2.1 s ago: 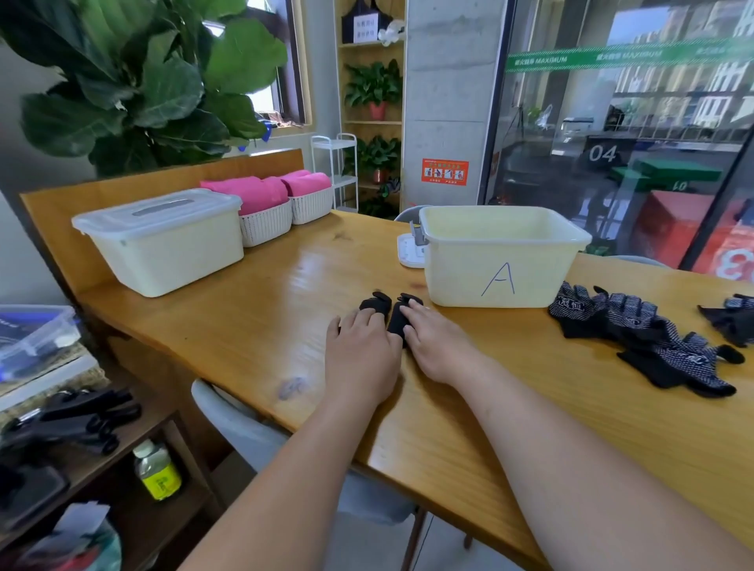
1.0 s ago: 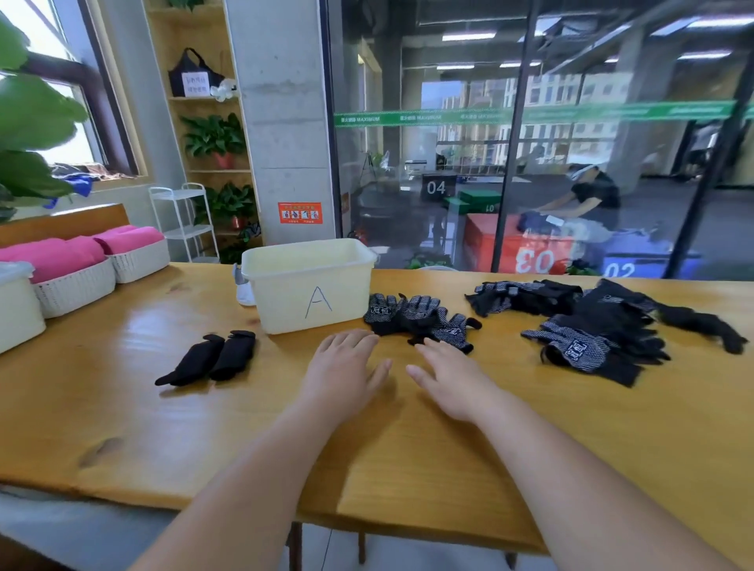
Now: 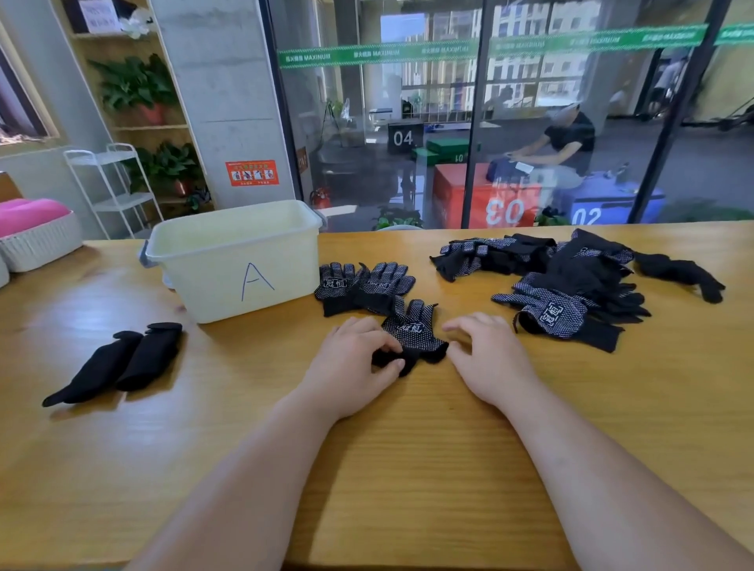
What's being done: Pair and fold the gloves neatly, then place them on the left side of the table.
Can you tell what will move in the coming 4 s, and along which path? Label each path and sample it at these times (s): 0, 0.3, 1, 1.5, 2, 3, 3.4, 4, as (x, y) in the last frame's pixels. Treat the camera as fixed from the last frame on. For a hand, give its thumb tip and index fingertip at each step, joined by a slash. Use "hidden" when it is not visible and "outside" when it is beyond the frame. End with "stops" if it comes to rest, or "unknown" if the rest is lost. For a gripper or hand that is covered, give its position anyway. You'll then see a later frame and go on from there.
black dotted work glove: (412, 334) (409, 340) (385, 293) (407, 344) (406, 346) (431, 324) stops
black dotted work glove: (556, 316) (556, 316) (556, 316) (556, 316) (556, 316) (506, 313) (482, 303) (471, 306)
left hand: (404, 361)/(401, 352) (402, 374)/(400, 358) (377, 217)/(378, 226) (419, 375)/(407, 380) (420, 371)/(412, 332) (446, 345)/(436, 318) (443, 344)/(436, 321) (442, 340)/(439, 328)
right hand: (451, 342)/(442, 329) (437, 347)/(440, 339) (459, 326)/(453, 321) (459, 331)/(450, 332) (455, 339)/(444, 339) (468, 340)/(481, 313) (459, 336)/(452, 303) (488, 337)/(502, 329)

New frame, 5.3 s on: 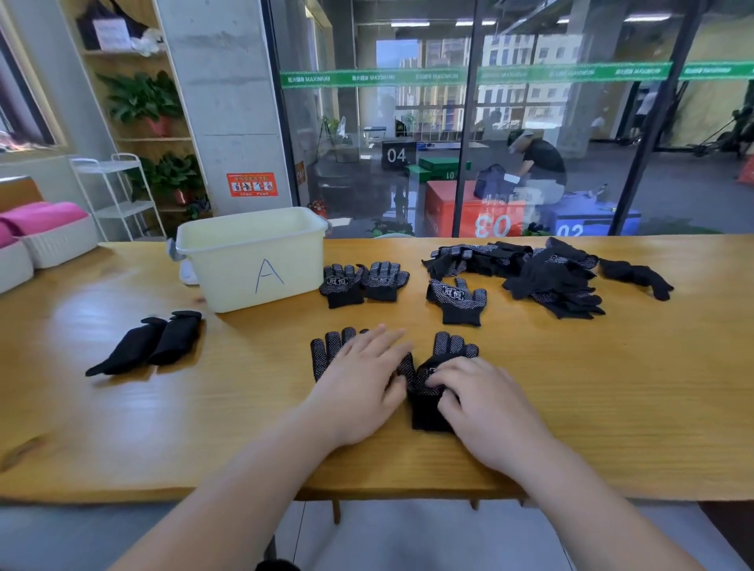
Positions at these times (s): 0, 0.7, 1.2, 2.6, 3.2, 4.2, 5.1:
black dotted work glove: (344, 356) (358, 387) (358, 387) (370, 345) (446, 333) (427, 260) (409, 356)
black dotted work glove: (438, 377) (434, 378) (420, 371) stops
left hand: (404, 373)/(412, 338) (396, 362)/(383, 330) (374, 365)/(360, 332) (372, 317)/(371, 324) (407, 366)/(397, 337) (396, 387)/(374, 332) (402, 399)/(377, 324)
right hand: (444, 387)/(426, 375) (449, 358)/(441, 338) (398, 360)/(408, 330) (428, 337)/(418, 335) (487, 317)/(480, 306) (441, 246)/(431, 236) (427, 387)/(417, 380)

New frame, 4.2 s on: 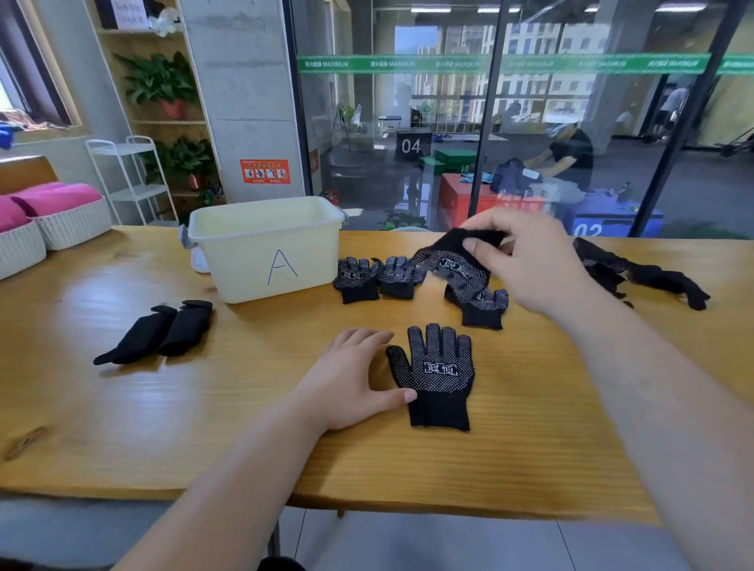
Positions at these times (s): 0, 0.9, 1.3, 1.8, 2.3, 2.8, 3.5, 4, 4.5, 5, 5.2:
black dotted work glove: (457, 259) (432, 362) (433, 367) (431, 369) (436, 370) (417, 377) (417, 377) (417, 377) (417, 377) (420, 363) (424, 356)
black dotted work glove: (437, 376) (437, 376) (437, 376) hidden hidden hidden hidden hidden hidden hidden (422, 379)
left hand: (415, 392)/(391, 332) (420, 406)/(395, 323) (423, 406)/(395, 322) (424, 416)/(394, 325) (412, 382)/(396, 342) (388, 354)/(378, 320) (380, 347)/(371, 319) (381, 353)/(382, 331) (401, 377)/(401, 354) (395, 390)/(405, 386) (399, 399)/(409, 381)
right hand: (470, 244)/(460, 233) (447, 394)/(437, 386) (449, 401)/(440, 391) (436, 412)/(433, 405) (434, 404)/(433, 404) (400, 343)/(419, 315) (383, 348)/(403, 319) (401, 337)/(411, 306) (437, 413)/(431, 386) (433, 407)/(436, 398) (440, 390)/(443, 386)

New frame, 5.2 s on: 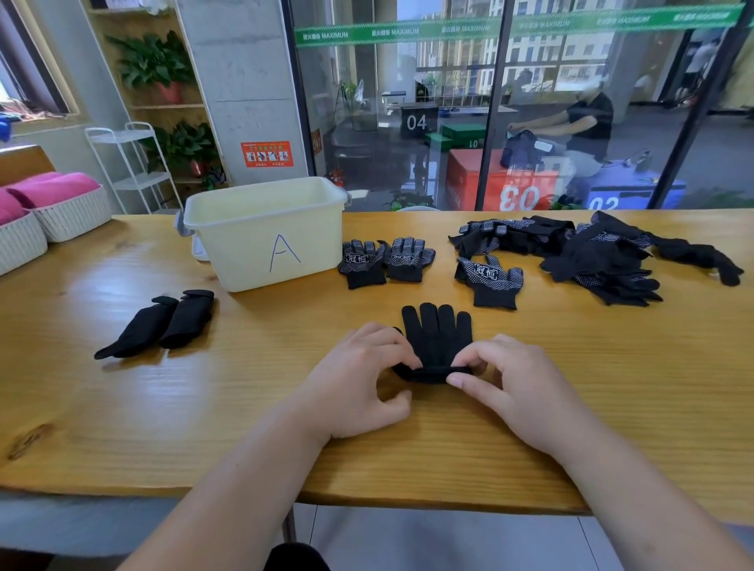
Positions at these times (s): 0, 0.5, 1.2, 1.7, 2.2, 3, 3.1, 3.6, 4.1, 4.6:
black dotted work glove: (435, 347) (437, 345) (433, 345) (433, 346) (432, 352) (431, 354) (428, 355) (439, 352) (426, 360) (348, 358)
black dotted work glove: (434, 373) (436, 364) (434, 365) (433, 356) (432, 359) (431, 355) (428, 355) (439, 351) (426, 358) (350, 356)
left hand: (409, 389)/(419, 369) (412, 363)/(411, 353) (420, 368)/(420, 353) (422, 364)/(417, 348) (408, 356)/(417, 338) (405, 338)/(409, 331) (403, 338)/(409, 331) (449, 407)/(429, 337) (416, 385)/(416, 335) (328, 352)/(339, 322)
right hand: (452, 379)/(456, 375) (457, 365)/(457, 357) (453, 367)/(444, 361) (460, 359)/(449, 345) (456, 351)/(454, 337) (455, 340)/(454, 324) (453, 336)/(455, 325) (458, 352)/(443, 317) (455, 359)/(435, 330) (367, 353)/(359, 337)

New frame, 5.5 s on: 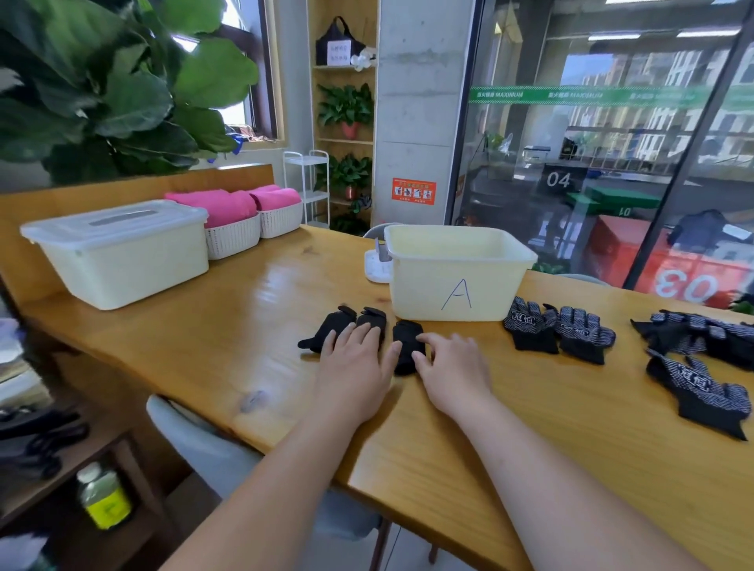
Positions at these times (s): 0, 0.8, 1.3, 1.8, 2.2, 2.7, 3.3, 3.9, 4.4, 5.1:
black dotted work glove: (701, 393) (701, 393) (701, 393) (680, 404) (694, 443) (722, 433) (683, 392) stops
black dotted work glove: outside outside outside outside outside outside outside outside outside (709, 396)
left hand: (395, 342)/(376, 325) (455, 367)/(437, 337) (636, 400)/(609, 360) (654, 412)/(657, 383) (691, 428)/(685, 411) (733, 437)/(707, 395) (721, 414)/(700, 403) (701, 408)/(674, 381) (698, 404)/(669, 383) (688, 401)/(657, 386)
right hand: (416, 347)/(420, 335) (501, 362)/(507, 343) (655, 414)/(668, 386) (715, 442)/(682, 436) (734, 442)/(711, 454) outside outside (732, 437)/(734, 424) outside outside

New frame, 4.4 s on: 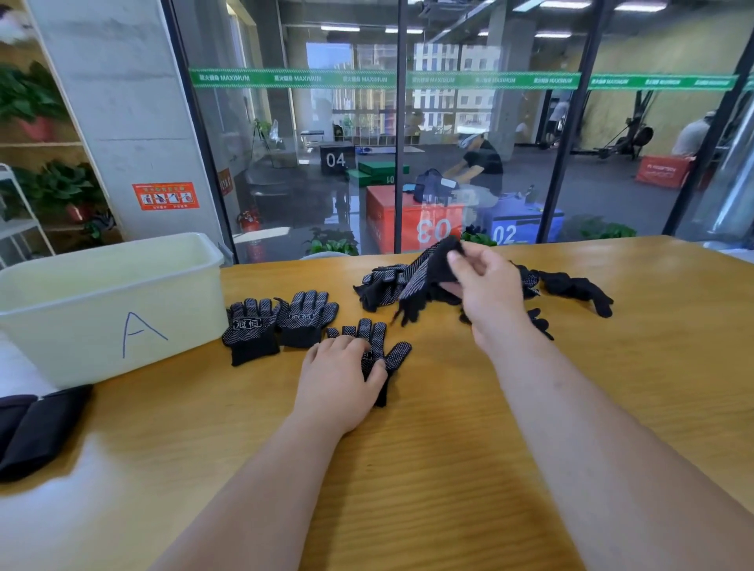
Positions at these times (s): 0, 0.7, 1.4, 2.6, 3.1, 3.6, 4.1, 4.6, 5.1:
black dotted work glove: (371, 351) (371, 351) (371, 351) (371, 351) (345, 381) (287, 436) stops
black dotted work glove: (426, 274) (410, 336) stops
black dotted work glove: (520, 330) (520, 330) (483, 347) (468, 376) (463, 393) (389, 442) (365, 345) (389, 457) (380, 452)
left hand: (381, 356)/(367, 342) (375, 356)/(361, 348) (379, 355)/(370, 347) (378, 367)/(380, 357) (378, 418)/(368, 373) (298, 443)/(306, 417) (285, 440)/(288, 411) (294, 448)/(293, 399) (305, 453)/(296, 397)
right hand: (453, 257)/(454, 247) (437, 345)/(442, 335) (413, 367)/(428, 365) (467, 401)/(463, 397) (441, 420)/(441, 407) (391, 431)/(389, 429) (378, 316)/(375, 323) (382, 400)/(387, 363) (343, 443)/(369, 387)

